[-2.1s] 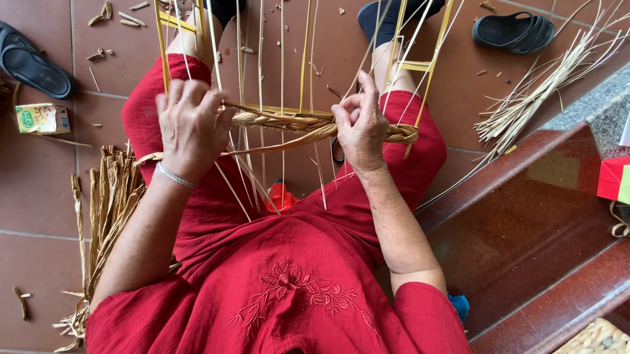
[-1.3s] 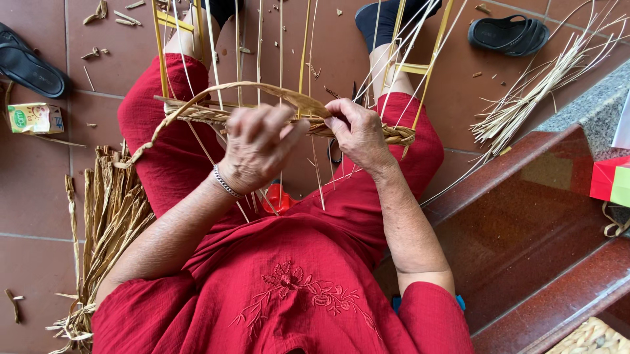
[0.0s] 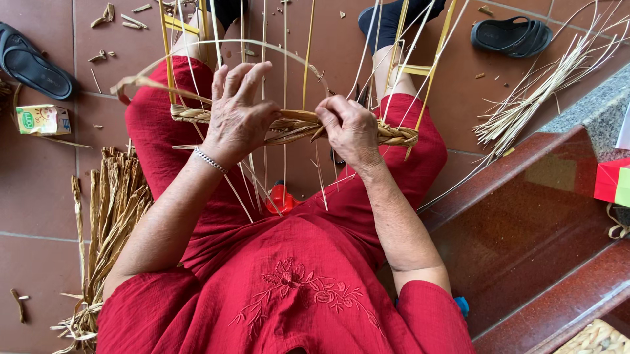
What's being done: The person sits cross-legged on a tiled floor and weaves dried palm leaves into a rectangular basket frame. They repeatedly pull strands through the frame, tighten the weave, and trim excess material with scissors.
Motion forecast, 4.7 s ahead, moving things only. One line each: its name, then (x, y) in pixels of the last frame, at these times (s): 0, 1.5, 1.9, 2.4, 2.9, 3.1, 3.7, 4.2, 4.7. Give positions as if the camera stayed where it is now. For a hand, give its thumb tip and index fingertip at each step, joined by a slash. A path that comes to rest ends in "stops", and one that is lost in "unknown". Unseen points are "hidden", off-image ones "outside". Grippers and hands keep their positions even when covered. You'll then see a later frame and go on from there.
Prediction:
yellow basket frame with woven rim and spokes: (295, 118) (299, 116) (300, 114) (310, 114) (310, 116) (305, 118) (299, 117) (301, 128) (288, 117)
dried palm leaf strand: (222, 41) (202, 114) (192, 110) (206, 119) (205, 120) (206, 128) (221, 124) (217, 150) (227, 134)
left hand: (277, 121)/(271, 115) (276, 131)/(270, 123) (283, 97)/(277, 92) (311, 96)/(315, 88) (306, 83)/(303, 69) (288, 100)/(292, 95) (177, 65)/(167, 60) (159, 85)/(177, 98) (194, 81)/(174, 67)
right hand: (317, 110)/(322, 112) (330, 119)/(324, 103) (319, 130)/(317, 109) (333, 104)/(339, 86) (324, 108)/(318, 101) (327, 113)/(325, 90) (429, 125)/(431, 118) (410, 128)/(411, 126) (388, 122)/(394, 112)

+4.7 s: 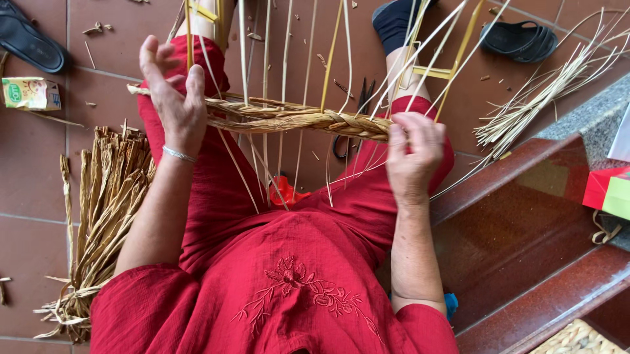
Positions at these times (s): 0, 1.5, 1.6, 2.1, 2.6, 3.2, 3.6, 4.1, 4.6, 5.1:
yellow basket frame with woven rim and spokes: (295, 113) (346, 78) (345, 77) (320, 106) (317, 121) (308, 116) (312, 118) (308, 116) (306, 120) (305, 120)
dried palm leaf strand: (231, 126) (277, 139) (277, 138) (256, 152) (267, 145) (283, 134) (226, 54) (232, 59) (182, 49) (168, 119)
dried palm leaf strand: hidden hidden hidden (131, 139) (223, 106) (214, 105) (212, 102) (213, 105) (190, 115) (183, 107)
left hand: (200, 70)/(180, 54) (143, 178)/(139, 177) (137, 177)/(137, 175) (200, 103)/(190, 98) (311, 116)/(305, 110) (273, 147)/(270, 136) (287, 115)/(296, 99) (297, 78)/(303, 82) (282, 108)/(284, 79) (246, 124)/(231, 126)
right hand: (394, 124)/(400, 115) (366, 90)/(374, 76) (364, 91)/(372, 74) (361, 104)/(361, 88) (332, 118)/(332, 109) (327, 113)/(318, 107) (321, 113)/(317, 106) (325, 106)/(321, 99) (312, 110)/(309, 106) (317, 100)/(322, 106)

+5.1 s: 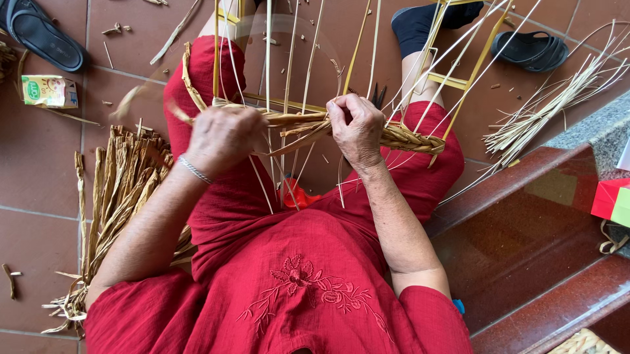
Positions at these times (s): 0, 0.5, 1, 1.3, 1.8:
dried palm leaf strand: (187, 118) (236, 112) (211, 83) (228, 75) (233, 64)
dried palm leaf strand: (202, 106) (209, 113) (197, 92) (233, 62) (253, 62)
left hand: (262, 124)/(247, 125) (272, 159)/(263, 141) (281, 117)/(271, 98) (285, 129)/(285, 111) (296, 74)/(299, 76)
right hand: (333, 102)/(338, 107) (332, 103)/(341, 80) (319, 125)/(315, 105) (326, 110)/(329, 102) (326, 104)/(326, 96)

